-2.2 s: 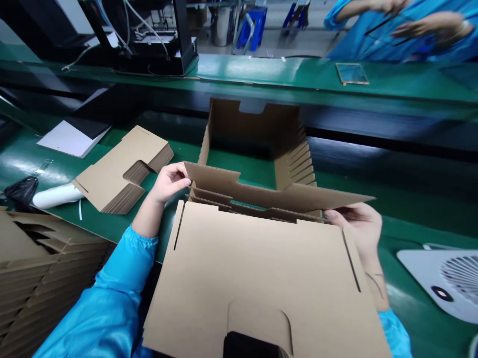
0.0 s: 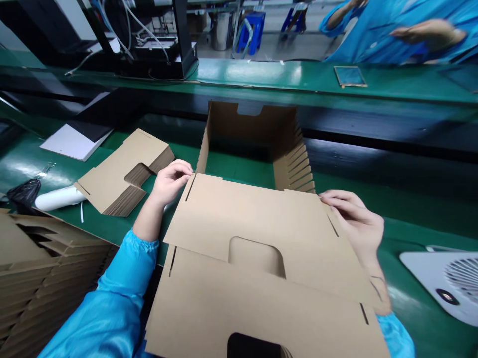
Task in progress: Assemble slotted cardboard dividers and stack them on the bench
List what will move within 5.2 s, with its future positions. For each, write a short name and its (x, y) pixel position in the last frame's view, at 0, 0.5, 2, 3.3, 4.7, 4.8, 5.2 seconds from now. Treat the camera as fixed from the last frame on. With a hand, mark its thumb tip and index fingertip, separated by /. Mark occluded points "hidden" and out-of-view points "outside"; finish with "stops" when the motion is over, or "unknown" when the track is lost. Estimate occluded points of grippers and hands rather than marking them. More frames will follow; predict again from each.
slotted cardboard divider sheet: (260, 229) (262, 191) (246, 193) hidden hidden hidden hidden
slotted cardboard divider sheet: (261, 303) (261, 303) (261, 303) (261, 235) (261, 238) (261, 237) (273, 236)
stack of flat cardboard dividers: (261, 303) (261, 303) (261, 303) (260, 241) (259, 263) stops
left hand: (193, 175)/(191, 176) (194, 174)/(191, 176) (194, 185)/(193, 181) (187, 187)/(194, 164) (187, 176)/(191, 177) (187, 174)/(192, 180) (190, 185)/(190, 186)
right hand: (321, 203)/(317, 203) (318, 200)/(318, 207) (300, 211)/(302, 208) (313, 208)/(320, 192) (339, 211)/(332, 211) (332, 207)/(328, 207) (329, 214)/(330, 210)

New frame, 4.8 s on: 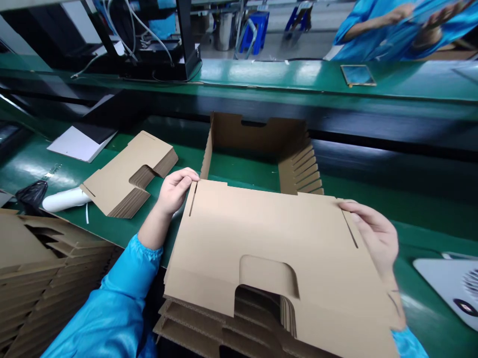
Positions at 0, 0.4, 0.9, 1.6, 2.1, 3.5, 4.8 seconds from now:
slotted cardboard divider sheet: (269, 243) (281, 242) (277, 195) (267, 195) (263, 199) (242, 194) (249, 199)
left hand: (192, 178)/(197, 182) (195, 188)/(195, 189) (192, 184)/(191, 186) (194, 187)/(192, 180) (197, 189)/(191, 184) (201, 186)/(192, 182) (195, 188)/(192, 182)
right hand: (341, 212)/(338, 212) (339, 220)/(340, 216) (330, 212)/(340, 216) (317, 217)/(331, 211) (310, 218)/(318, 218) (314, 209)/(315, 215) (347, 211)/(345, 211)

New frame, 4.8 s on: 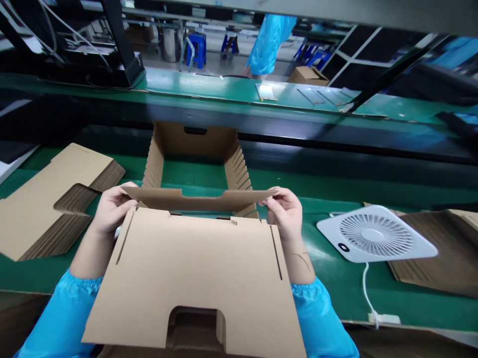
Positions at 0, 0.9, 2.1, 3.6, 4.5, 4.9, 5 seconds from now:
slotted cardboard divider sheet: (200, 202) (205, 199) (209, 206) hidden hidden hidden hidden
slotted cardboard divider sheet: (198, 272) (198, 272) (198, 272) (197, 254) (211, 231) (210, 199) (210, 190)
left hand: (140, 201)/(138, 195) (148, 201)/(145, 198) (142, 206)/(139, 205) (125, 212)/(141, 197) (137, 195)/(140, 197) (137, 190)/(139, 194) (136, 191)/(139, 195)
right hand: (266, 199)/(267, 199) (255, 213)/(257, 211) (246, 213)/(251, 209) (276, 225)/(256, 187) unknown

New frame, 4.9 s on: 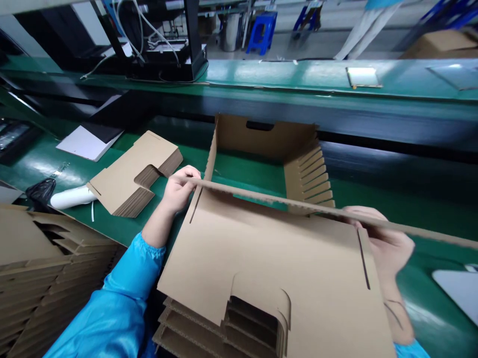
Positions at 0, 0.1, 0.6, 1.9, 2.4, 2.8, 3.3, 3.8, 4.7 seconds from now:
slotted cardboard divider sheet: (280, 201) (282, 191) (288, 220) (269, 198) (269, 201) (263, 206) (268, 217) stops
slotted cardboard divider sheet: (269, 259) (269, 259) (269, 259) (269, 259) (269, 259) (269, 259) (269, 265) (277, 246) (277, 208)
left hand: (201, 178)/(198, 181) (199, 179)/(198, 182) (199, 185)/(196, 189) (203, 187)/(197, 186) (205, 192)/(201, 192) (205, 195)/(198, 194) (190, 198)/(203, 182) (200, 188)/(200, 188) (205, 191)/(199, 187)
right hand: (341, 215)/(343, 220) (338, 217)/(345, 220) (346, 224)/(340, 225) (326, 217)/(333, 216) (317, 221)/(318, 214) (312, 220)/(320, 225) (362, 243)/(345, 220) (347, 222)/(346, 221) (350, 220)/(347, 223)

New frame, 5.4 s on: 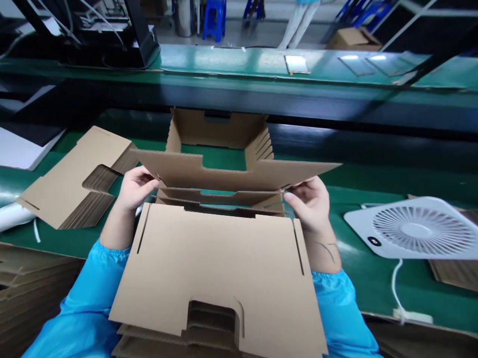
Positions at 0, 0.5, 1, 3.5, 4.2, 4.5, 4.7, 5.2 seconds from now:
slotted cardboard divider sheet: (228, 176) (222, 183) (221, 180) (221, 182) (218, 194) stops
slotted cardboard divider sheet: (217, 264) (217, 264) (217, 264) (217, 264) (217, 264) (217, 264) (217, 264) (219, 236)
left hand: (161, 182)/(157, 177) (160, 197)/(155, 191) (165, 199)/(159, 194) (168, 192)/(165, 190) (176, 195)/(175, 187) (170, 190)/(167, 187) (135, 205)/(151, 185) (151, 184)/(153, 179)
right hand: (281, 194)/(287, 191) (262, 203)/(261, 200) (259, 204)/(264, 200) (263, 200)/(264, 198) unknown

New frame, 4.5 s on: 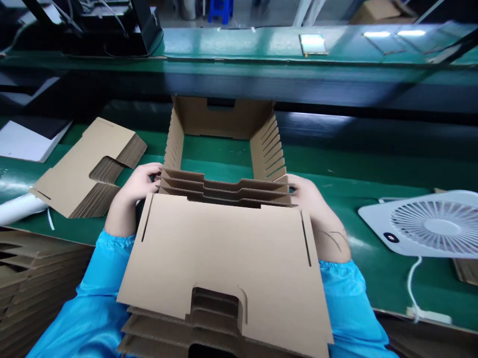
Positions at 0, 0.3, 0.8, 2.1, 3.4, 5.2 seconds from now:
slotted cardboard divider sheet: (220, 253) (220, 253) (228, 230) (234, 170) (233, 167) (223, 175)
left hand: (173, 182)/(170, 179) (138, 196)/(154, 177) (154, 176)/(156, 171) (147, 179)/(159, 165) (164, 167)/(164, 171) unknown
right hand: (264, 192)/(269, 190) (316, 214)/(290, 182) (295, 180)/(288, 176) (301, 187)/(294, 180) (279, 181)/(277, 181) (264, 190)/(265, 192)

